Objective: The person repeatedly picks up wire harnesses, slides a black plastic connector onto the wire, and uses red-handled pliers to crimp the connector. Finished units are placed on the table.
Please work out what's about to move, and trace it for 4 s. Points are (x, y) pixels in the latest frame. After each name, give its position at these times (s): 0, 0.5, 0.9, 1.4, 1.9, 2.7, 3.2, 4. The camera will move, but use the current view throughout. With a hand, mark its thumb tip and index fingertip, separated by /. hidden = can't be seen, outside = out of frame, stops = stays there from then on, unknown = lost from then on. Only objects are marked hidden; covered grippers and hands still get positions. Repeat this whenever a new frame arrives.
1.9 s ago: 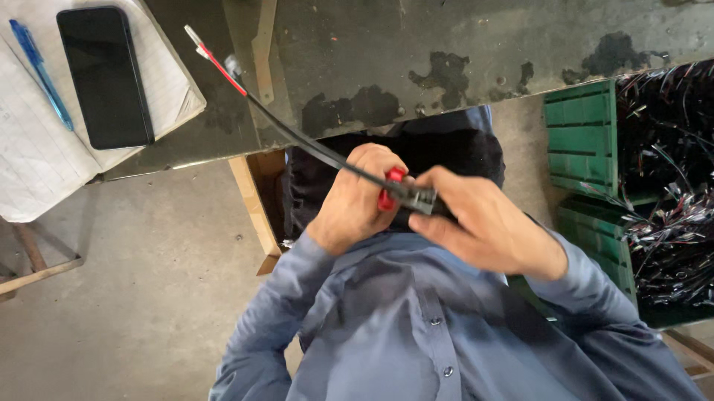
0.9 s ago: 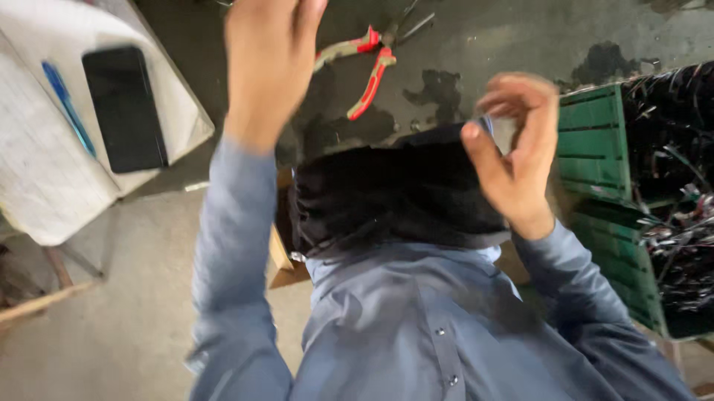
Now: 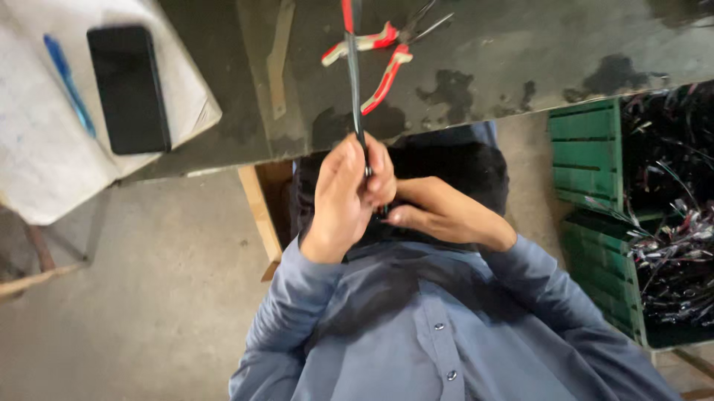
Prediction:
red-handled needle-nose pliers: (396, 43) (396, 43) (396, 43) (396, 43) (396, 43) (396, 43) (395, 204) (386, 204)
wire harness with black connector: (358, 123) (325, 144) (323, 130) (339, 138) (338, 148) (420, 103) (382, 105) (359, 121)
left hand: (346, 152)/(369, 175) (316, 170)/(334, 189) (351, 151)/(372, 165) (382, 179)/(372, 153) (405, 191)/(403, 166) (410, 148)/(357, 60) (408, 217)/(400, 200) (391, 215)/(381, 200)
right hand: (387, 221)/(374, 202) (378, 200)/(381, 178) (381, 195)/(383, 170) (397, 194)/(393, 167) (399, 200)/(400, 180) (444, 186)/(437, 162) (434, 191)/(428, 155) (411, 192)/(405, 171)

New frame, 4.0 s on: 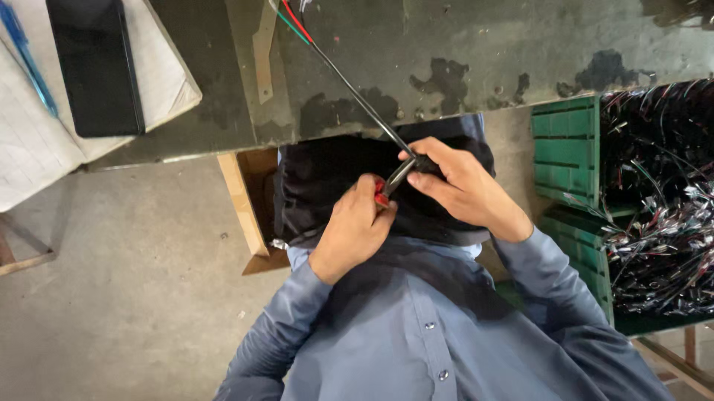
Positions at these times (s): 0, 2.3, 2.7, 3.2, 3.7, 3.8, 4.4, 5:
red-handled needle-nose pliers: (384, 192) outside stops
wire harness with black connector: hidden hidden (454, 136) (325, 127) (322, 129) (334, 123) (340, 140) (397, 131)
left hand: (389, 203)/(379, 187) outside (420, 175)/(416, 168) (324, 149)/(356, 169) (395, 178)/(384, 152) (396, 179)/(385, 160) (405, 179)/(409, 157) (423, 182)/(415, 138)
right hand: (412, 179)/(406, 157) (474, 124)/(503, 86) (505, 96)/(459, 121) (393, 208)/(390, 192) (394, 193)/(387, 165) (392, 190)/(390, 156) (398, 185)/(402, 166) (443, 187)/(432, 176)

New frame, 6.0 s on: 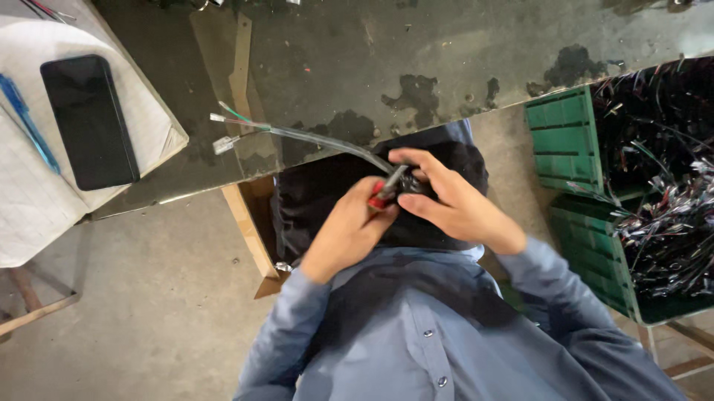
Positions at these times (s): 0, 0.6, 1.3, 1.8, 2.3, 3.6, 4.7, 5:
red-handled needle-nose pliers: (382, 196) (372, 203) (370, 207) (357, 171) (341, 26) stops
wire harness with black connector: (340, 146) (340, 123) (305, 196) hidden hidden hidden hidden hidden
wire harness with black connector: hidden hidden hidden hidden hidden (300, 152) (327, 131) (313, 130)
left hand: (391, 211)/(387, 191) (381, 211)/(368, 201) (395, 196)/(380, 181) (362, 176)/(349, 164) (218, 9)/(219, 28) (308, 180)/(336, 192) (361, 194)/(349, 167) (366, 196)/(351, 167)
right hand: (403, 198)/(394, 161) (400, 185)/(396, 163) (416, 240)/(413, 214) (529, 121)/(572, 98) (438, 143)/(465, 99) (362, 201)/(368, 174) (372, 205)/(368, 171) (376, 211)/(371, 177)

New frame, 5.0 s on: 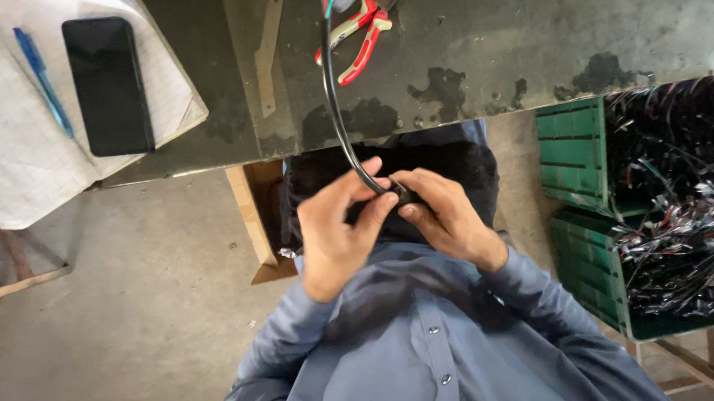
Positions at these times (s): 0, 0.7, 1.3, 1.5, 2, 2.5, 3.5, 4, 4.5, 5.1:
red-handled needle-nose pliers: (376, 14) (376, 14) (387, 46) (387, 206) (396, 185) (390, 192) (395, 187) (371, 141) (362, 21) (362, 21)
wire harness with black connector: (337, 120) (341, 134) (428, 67) (407, 104) (369, 115) (365, 102) (345, 153) outside hidden hidden
wire harness with black connector: hidden hidden hidden hidden hidden hidden hidden hidden outside (441, 154)
left hand: (385, 191)/(373, 161) (394, 203)/(401, 185) (395, 66)/(373, 44) (399, 206)/(391, 196) (405, 203)/(397, 181) (394, 201)/(381, 192) (408, 193)/(397, 176) (389, 159)/(365, 133) outside (414, 182)/(423, 181)
right hand: (394, 206)/(390, 172) (410, 201)/(404, 195) (445, 153)/(448, 129) (442, 187)/(437, 161) (426, 186)/(419, 150) (424, 179)/(420, 153) (424, 200)/(429, 180) (587, 103)/outside (428, 154)/(447, 96) (470, 152)/(431, 119)

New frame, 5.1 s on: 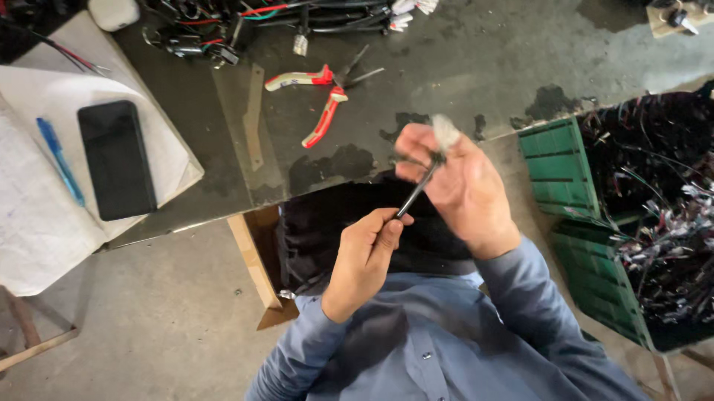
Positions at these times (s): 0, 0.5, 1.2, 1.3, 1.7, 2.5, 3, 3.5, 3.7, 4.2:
red-handled needle-nose pliers: (334, 85) (334, 85) (334, 85) (334, 85) (334, 85) (334, 85) (334, 85) (340, 103) (344, 212) (381, 217)
wire harness with black connector: (413, 196) (415, 199) (327, 175) (324, 168) (342, 168) (325, 184) (317, 191) (383, 125) (371, 143) (331, 177)
left hand: (395, 221)/(405, 220) (395, 218)/(399, 228) (343, 208)/(345, 203) (357, 211)/(344, 194) (370, 228)/(361, 208) (370, 229)/(361, 202) (379, 234)/(387, 217) (358, 121)/(333, 89) (360, 226)/(352, 213) (393, 225)/(387, 210)
right hand: (430, 194)/(397, 168) (467, 133)/(444, 139) (380, 252)/(375, 235) (380, 243)/(375, 218) (378, 234)/(366, 213) (368, 232)/(367, 203) (389, 231)/(386, 228) (410, 196)/(411, 174) (407, 206)/(402, 188) (397, 222)/(387, 187)

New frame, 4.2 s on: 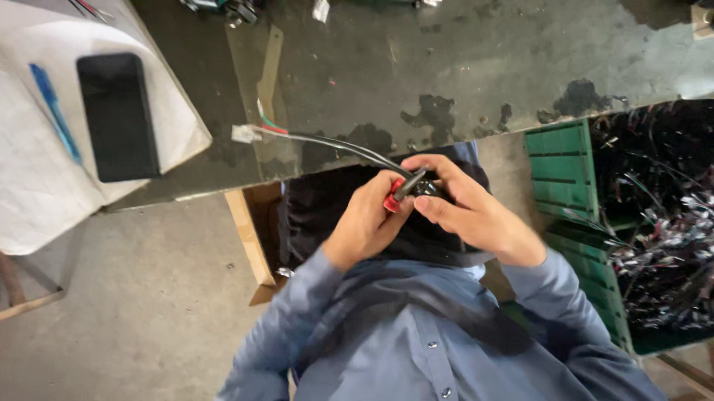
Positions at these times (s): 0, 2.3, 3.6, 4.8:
red-handled needle-nose pliers: (396, 195) (358, 63) stops
wire harness with black connector: hidden hidden (392, 165) (358, 131)
wire harness with black connector: hidden hidden (336, 7) (403, 25)
right hand: (414, 202)/(405, 164) (424, 162)/(440, 111) (526, 11)/outside (381, 232)/(379, 206)

